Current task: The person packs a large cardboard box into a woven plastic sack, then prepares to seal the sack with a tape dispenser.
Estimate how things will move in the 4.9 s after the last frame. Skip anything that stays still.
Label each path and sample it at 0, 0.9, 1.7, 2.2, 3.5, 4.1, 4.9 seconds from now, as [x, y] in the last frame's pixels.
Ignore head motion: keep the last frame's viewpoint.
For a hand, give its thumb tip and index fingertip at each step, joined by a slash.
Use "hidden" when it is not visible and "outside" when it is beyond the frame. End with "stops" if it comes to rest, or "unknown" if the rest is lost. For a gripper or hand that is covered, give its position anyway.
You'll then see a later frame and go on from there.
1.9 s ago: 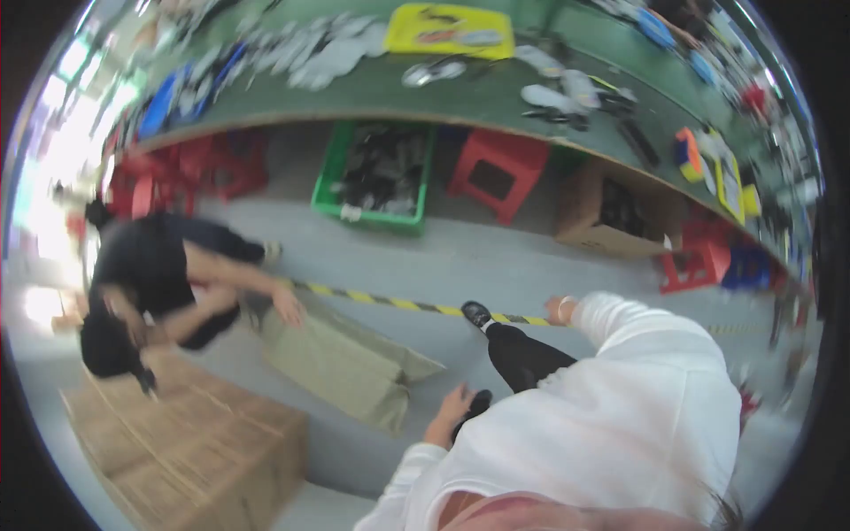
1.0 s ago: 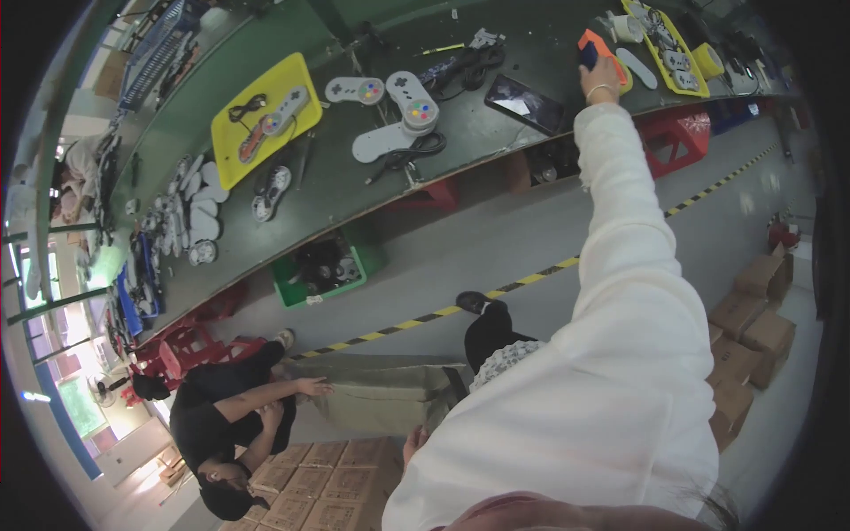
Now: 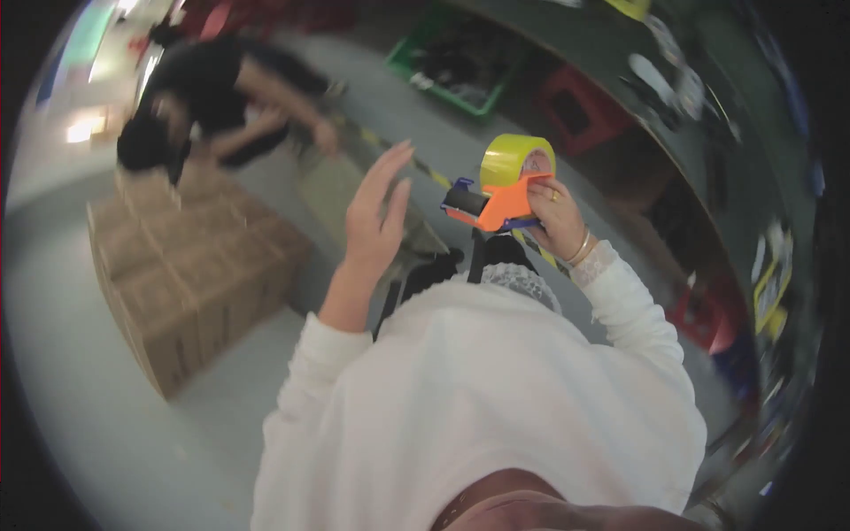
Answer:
orange and blue tape dispenser with yellow tape roll: [505, 186] [340, 278] [448, 287] [510, 280] [524, 295] [534, 288] [532, 301]
left hand: [400, 195]/[407, 169] [286, 346]/[279, 306] [406, 401]/[387, 355] [477, 381]/[468, 330] [485, 382]/[483, 329] [489, 373]/[478, 342] [477, 311]/[489, 318]
right hand: [521, 213]/[516, 200] [375, 269]/[365, 267] [481, 269]/[480, 272] [538, 260]/[534, 261] [554, 269]/[547, 271] [558, 265]/[556, 267] [558, 275]/[557, 274]

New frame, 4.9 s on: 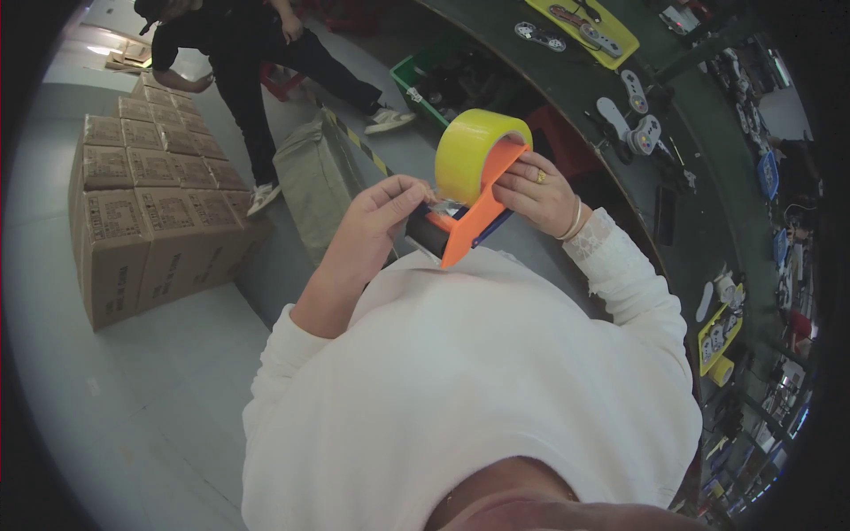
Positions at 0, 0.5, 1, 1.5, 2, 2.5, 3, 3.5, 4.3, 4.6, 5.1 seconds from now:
orange and blue tape dispenser with yellow tape roll: [471, 189] [477, 188] [474, 193] [475, 189] [484, 178] [487, 179] [485, 183] [482, 182] [484, 177] stops
left hand: [425, 186]/[433, 201] [401, 187]/[414, 186] [410, 178]/[446, 223] [426, 164]/[428, 218] [426, 237]/[433, 181] [437, 256]/[438, 212] [410, 210]/[417, 201] [413, 204]/[419, 208] [424, 198]/[430, 196] stops

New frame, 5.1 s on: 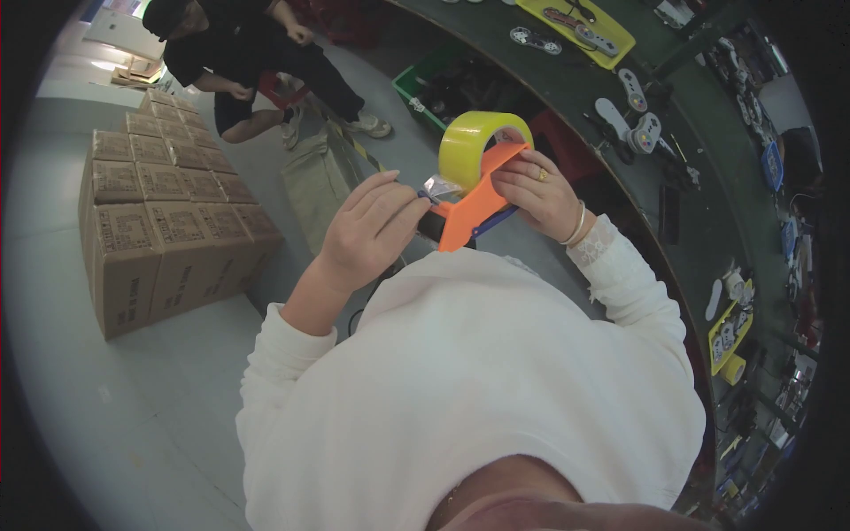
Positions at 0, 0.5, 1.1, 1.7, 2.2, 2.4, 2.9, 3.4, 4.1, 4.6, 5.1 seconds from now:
orange and blue tape dispenser with yellow tape roll: [475, 182] [475, 179] [470, 189] [464, 209] [458, 233] [462, 253] [471, 264] [478, 241] [476, 210] [480, 199] [479, 218]
left hand: [415, 202]/[420, 204] [418, 199]/[426, 197] [423, 208]/[416, 222] [420, 224]/[416, 229] [413, 232]/[410, 250] [418, 246]/[425, 255] [420, 266]/[429, 275] [384, 231]/[385, 226] [416, 234]/[420, 223] [417, 213]/[417, 221] [427, 252]/[426, 263]
right hand: [501, 192]/[494, 185] [503, 189]/[495, 183] [501, 199]/[491, 193] [497, 221]/[488, 216] [489, 259]/[483, 233] [482, 293]/[482, 250] [493, 296]/[484, 254] [494, 286]/[491, 247] [494, 237]/[500, 214] [498, 213]/[503, 203] [490, 222]/[500, 218]

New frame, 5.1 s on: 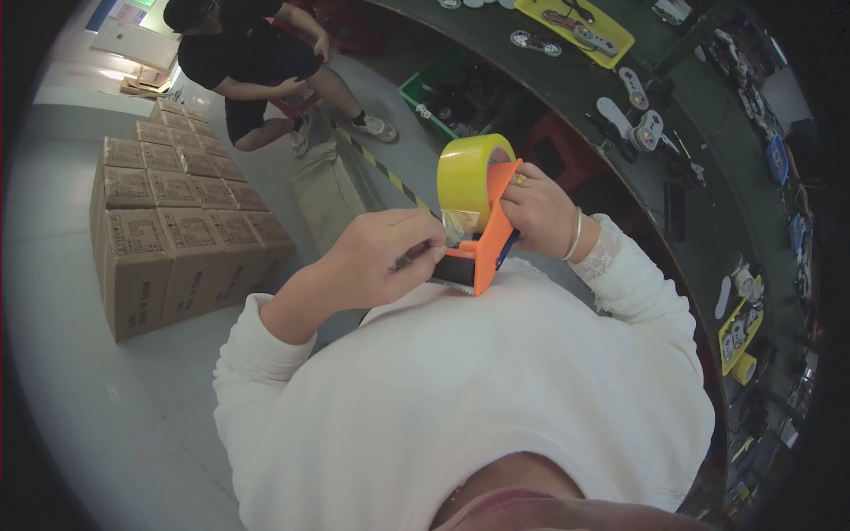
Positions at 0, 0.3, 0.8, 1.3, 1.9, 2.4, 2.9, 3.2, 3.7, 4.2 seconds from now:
orange and blue tape dispenser with yellow tape roll: [478, 215] [468, 243] [461, 224] [486, 229] [452, 232] [454, 239] [471, 238] [469, 242] [468, 247] [444, 246]
left hand: [426, 244]/[425, 255] [431, 270]/[434, 280] [417, 237]/[416, 244] [422, 219]/[427, 230] [417, 213]/[409, 197] [430, 234]/[419, 217] [435, 240]/[438, 215] [440, 239]/[438, 234] [430, 250]/[434, 246] [378, 223]/[410, 222]
right hand: [489, 218]/[498, 214] [474, 260]/[488, 249] [476, 264]/[463, 234] [493, 234]/[476, 230] [459, 210]/[465, 239] [457, 174]/[466, 244] [494, 182]/[444, 231] [486, 197]/[441, 232] [466, 216]/[444, 221] [463, 264]/[448, 233]

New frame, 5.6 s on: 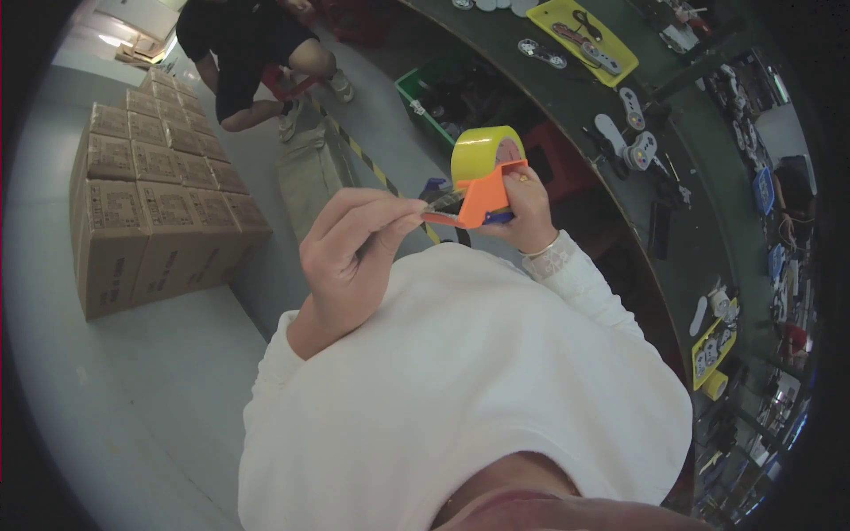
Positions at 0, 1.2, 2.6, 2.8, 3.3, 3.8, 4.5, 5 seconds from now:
orange and blue tape dispenser with yellow tape roll: [481, 182] [372, 208] [249, 147] [250, 125] [240, 137] [226, 147] [261, 120] [275, 107]
left hand: [412, 216]/[419, 208] [173, 233]/[181, 233] [150, 261]/[155, 258] [148, 249]/[154, 247] [141, 259]/[149, 258] [148, 269]/[154, 267] [153, 214]/[160, 214] [151, 190]/[157, 190]
right hand: [461, 220]/[487, 188] [382, 223]/[380, 202] [248, 153]/[264, 136] [251, 129]/[267, 112] [238, 137]/[253, 124] [225, 152]/[237, 132] [259, 119]/[278, 110] [275, 110]/[292, 100]

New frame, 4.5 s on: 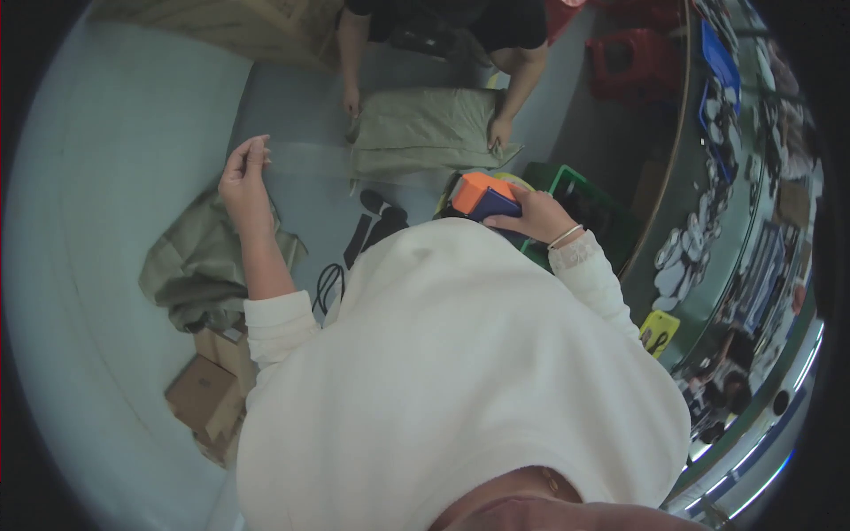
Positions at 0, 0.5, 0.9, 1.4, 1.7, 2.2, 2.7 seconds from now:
orange and blue tape dispenser with yellow tape roll: [486, 196] [508, 211] [503, 213] [464, 241] [462, 275] [530, 270] [511, 174]
left hand: [259, 146]/[267, 144] [285, 125]/[293, 123] [277, 147]/[284, 145] [288, 105]/[298, 107] [350, 103]/[357, 106] [507, 101]/[505, 104] [496, 62]/[492, 66]
right hand: [488, 225]/[506, 205] [505, 235]/[523, 222] [502, 237]/[520, 223] [454, 264]/[477, 250] [446, 290]/[474, 277] [522, 280]/[529, 274] [510, 178]/[511, 185]

